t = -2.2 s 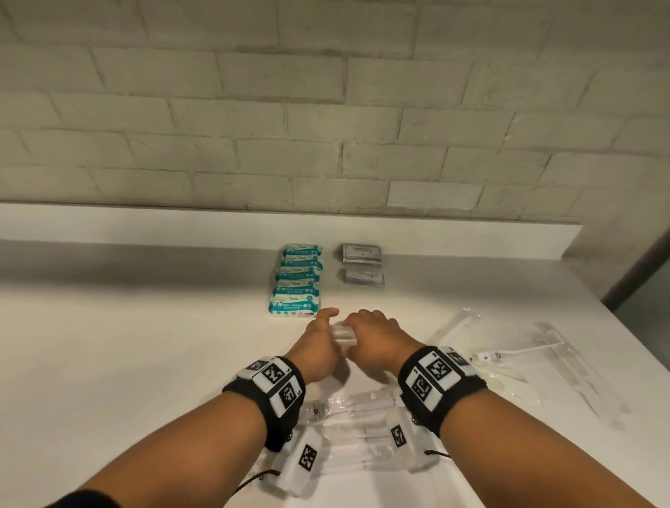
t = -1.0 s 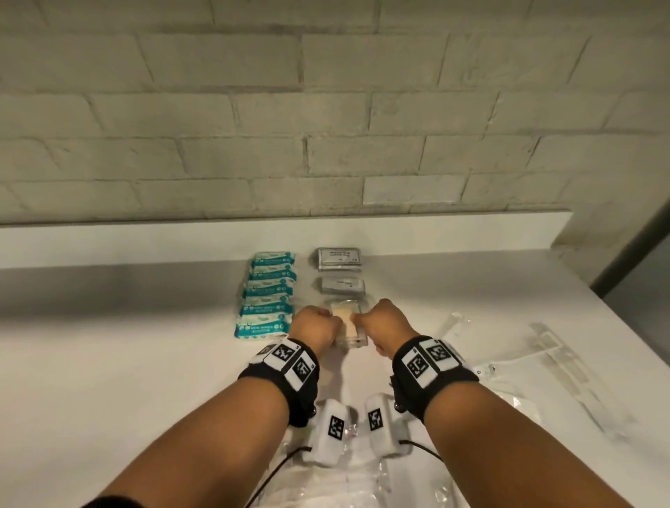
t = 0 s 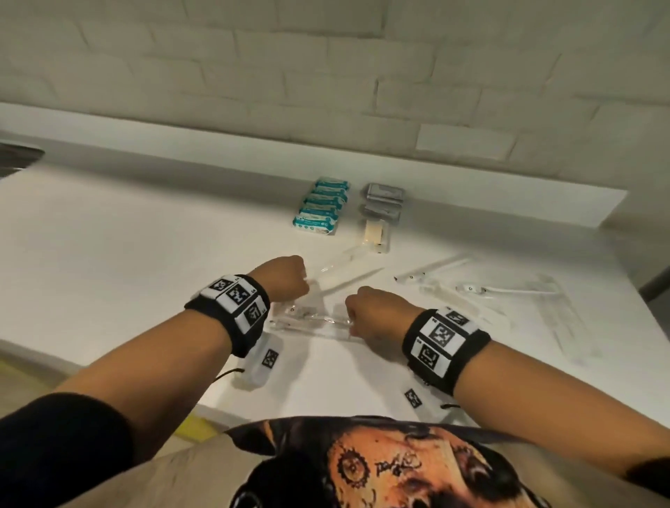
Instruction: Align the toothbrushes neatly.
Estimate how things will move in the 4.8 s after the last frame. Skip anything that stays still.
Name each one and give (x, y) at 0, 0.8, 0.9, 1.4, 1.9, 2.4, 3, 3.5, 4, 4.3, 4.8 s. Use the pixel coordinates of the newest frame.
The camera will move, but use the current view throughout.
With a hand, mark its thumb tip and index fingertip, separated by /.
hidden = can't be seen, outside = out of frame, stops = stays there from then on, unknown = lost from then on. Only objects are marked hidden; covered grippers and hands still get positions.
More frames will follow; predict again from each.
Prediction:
wrapped white toothbrush: (340, 264) (430, 258) (441, 250) (460, 238) (490, 297) (478, 234) (464, 237) (470, 253) (476, 271) (458, 247) (460, 240)
wrapped white toothbrush: hidden hidden hidden hidden hidden (490, 241) (484, 253) (466, 287) (495, 267) (500, 251) (470, 252)
wrapped white toothbrush: (431, 270) (431, 270) (431, 270) (431, 270) (492, 285) (527, 253) (516, 232) (518, 234) (547, 225) stops
wrapped white toothbrush: (502, 290) (502, 290) (497, 294) (510, 271) (558, 298) (603, 250) (615, 213) stops
wrapped white comb: (565, 317) (524, 272) (496, 288) (518, 319) (545, 358) (527, 324) stops
left hand: (303, 284)/(302, 275) (389, 288)/(383, 280) (412, 281)/(399, 267) (434, 272)/(418, 259) (452, 325)/(445, 309) (487, 239)/(454, 229) (434, 265)/(453, 251) (456, 282)/(453, 273) (440, 288)/(449, 281) (446, 286)/(447, 259) (447, 279)/(448, 247)
right hand: (353, 328)/(355, 320) (539, 301)/(542, 302) (531, 313)/(507, 293) (515, 287)/(516, 278) (519, 314)/(509, 317) (534, 243)/(547, 242) (497, 266)/(467, 242) (506, 204)/(505, 202) (505, 267)/(489, 262) (498, 288)/(481, 256) (500, 266)/(464, 249)

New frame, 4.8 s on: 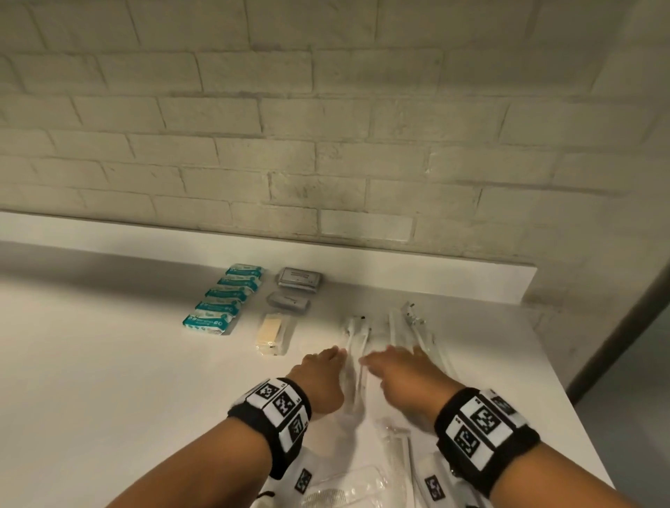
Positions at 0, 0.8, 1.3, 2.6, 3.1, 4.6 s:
wrapped white toothbrush: (361, 356) (362, 344) (362, 336) stops
wrapped white toothbrush: (396, 330) (398, 374) (389, 322) (379, 336) stops
wrapped white toothbrush: (416, 330) (416, 330) hidden (422, 346) (403, 351) (391, 333)
wrapped white toothbrush: (429, 340) (429, 340) (429, 340) (429, 340) (429, 340) (403, 333)
left hand: (339, 391)/(347, 346) (360, 409)/(366, 364) (359, 408)/(367, 366) (381, 400)/(386, 362) (380, 400)/(388, 363) (378, 397)/(391, 355)
right hand: (395, 372)/(358, 351) (404, 372)/(392, 376) (393, 294)/(403, 294) (435, 379)/(438, 375) (407, 365)/(397, 340) (394, 398)/(393, 345)

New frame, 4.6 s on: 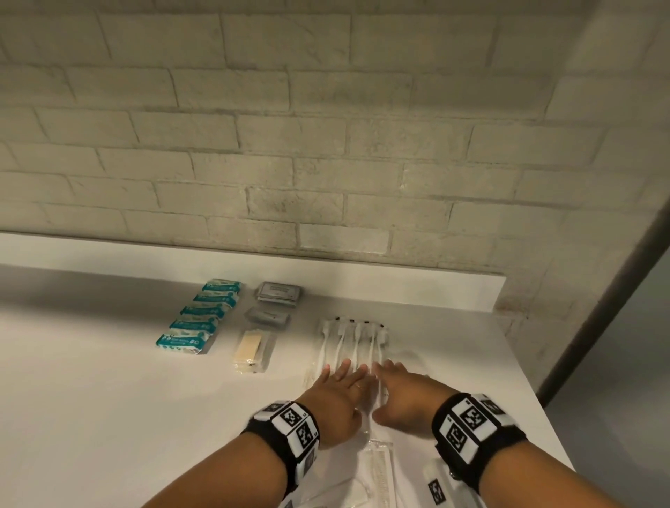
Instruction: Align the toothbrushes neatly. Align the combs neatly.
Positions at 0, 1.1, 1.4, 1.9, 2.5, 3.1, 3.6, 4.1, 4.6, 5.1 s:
wrapped white toothbrush: (323, 348) (326, 313) (320, 324) stops
wrapped white toothbrush: (339, 346) (339, 320) (336, 326) stops
wrapped white toothbrush: (356, 346) (351, 328) stops
wrapped white toothbrush: (371, 346) (362, 329) stops
wrapped white toothbrush: (382, 346) (372, 325) stops
wrapped white comb: outside outside outside outside (288, 473) (282, 474) outside (379, 391) (419, 373) (424, 394)
wrapped white comb: outside outside outside outside outside outside outside (388, 393) (452, 382) (475, 378)
wrapped white comb: (382, 473) (382, 473) (382, 473) (382, 473) (379, 457) (374, 506) (377, 502) (462, 495) stops
wrapped white comb: hidden hidden hidden outside outside outside (386, 488) hidden hidden hidden
left hand: (359, 411)/(371, 368) (338, 360)/(335, 327) (341, 356)/(330, 325) (332, 495)/(314, 472) (282, 502)/(253, 507) (264, 507)/(251, 490) outside/(301, 496) (382, 414)/(372, 405) (427, 377)/(428, 383) (417, 370)/(434, 367)
right hand: (375, 411)/(373, 358) (359, 360)/(366, 325) (368, 364)/(379, 327) (402, 439)/(405, 396) (387, 480)/(398, 481) outside outside (447, 416)/(442, 404) (460, 368)/(466, 333) (483, 390)/(483, 390)

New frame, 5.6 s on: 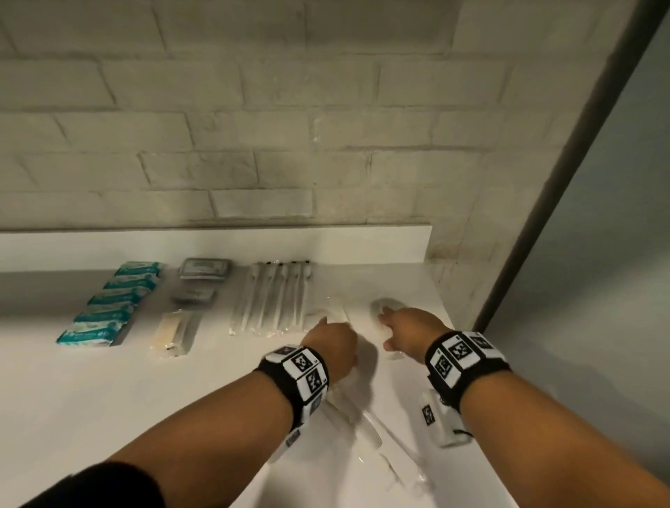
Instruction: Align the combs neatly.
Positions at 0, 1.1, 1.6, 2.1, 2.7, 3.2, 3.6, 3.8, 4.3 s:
wrapped white comb: (330, 314) (338, 296) stops
wrapped white comb: (388, 323) (359, 304) (360, 295) stops
wrapped white comb: (396, 450) (396, 450) (378, 384) (392, 320) (384, 304) (389, 286) stops
wrapped white comb: hidden (373, 402) (373, 402) (373, 402) (373, 402) (354, 388) (416, 299) (406, 311) (405, 295)
left hand: (355, 352)/(348, 338) (339, 325)/(340, 330) (335, 322)/(347, 304) (361, 328)/(358, 324) (358, 327)/(354, 330) (355, 323)/(353, 318) (356, 307)/(374, 299) (371, 320)/(385, 313) (370, 320)/(379, 314)
right hand: (385, 344)/(381, 310) (349, 331)/(353, 300) (360, 376)/(368, 370) (393, 335)/(383, 303) (376, 317)/(384, 281) (360, 408)/(349, 390) (410, 292)/(398, 287) (423, 318)/(407, 309) (381, 343)/(388, 339)

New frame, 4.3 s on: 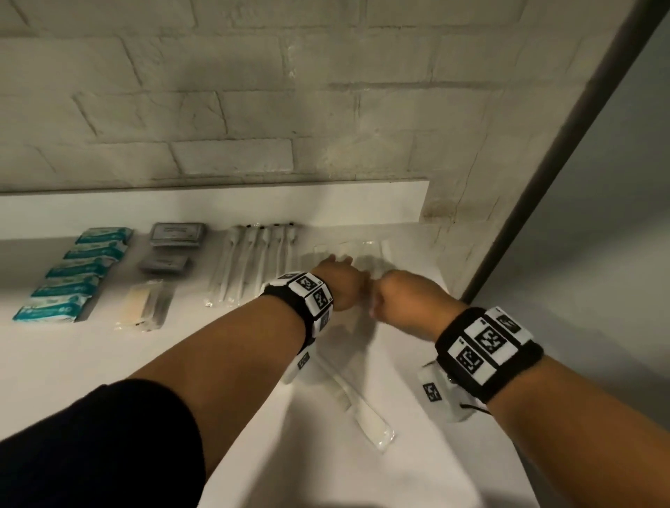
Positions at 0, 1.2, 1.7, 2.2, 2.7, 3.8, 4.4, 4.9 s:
wrapped white comb: (385, 257) (385, 257) (385, 257) (385, 257) (405, 271) (394, 248) (394, 248) (393, 255)
wrapped white comb: (358, 408) (426, 280) (424, 271) (424, 270) (418, 250) stops
left hand: (358, 288)/(369, 280) (372, 278)/(387, 268) (392, 295)/(405, 290) (401, 299)/(411, 286) (367, 295)/(372, 284) (320, 303)/(326, 270) (337, 303)/(350, 268) (358, 310)/(380, 280)
right hand: (370, 312)/(378, 307) (432, 294)/(414, 263) (427, 283)/(415, 256) (431, 284)/(418, 255) (415, 284)/(390, 275) (362, 294)/(344, 280) (373, 286)/(360, 278) (409, 285)/(402, 287)

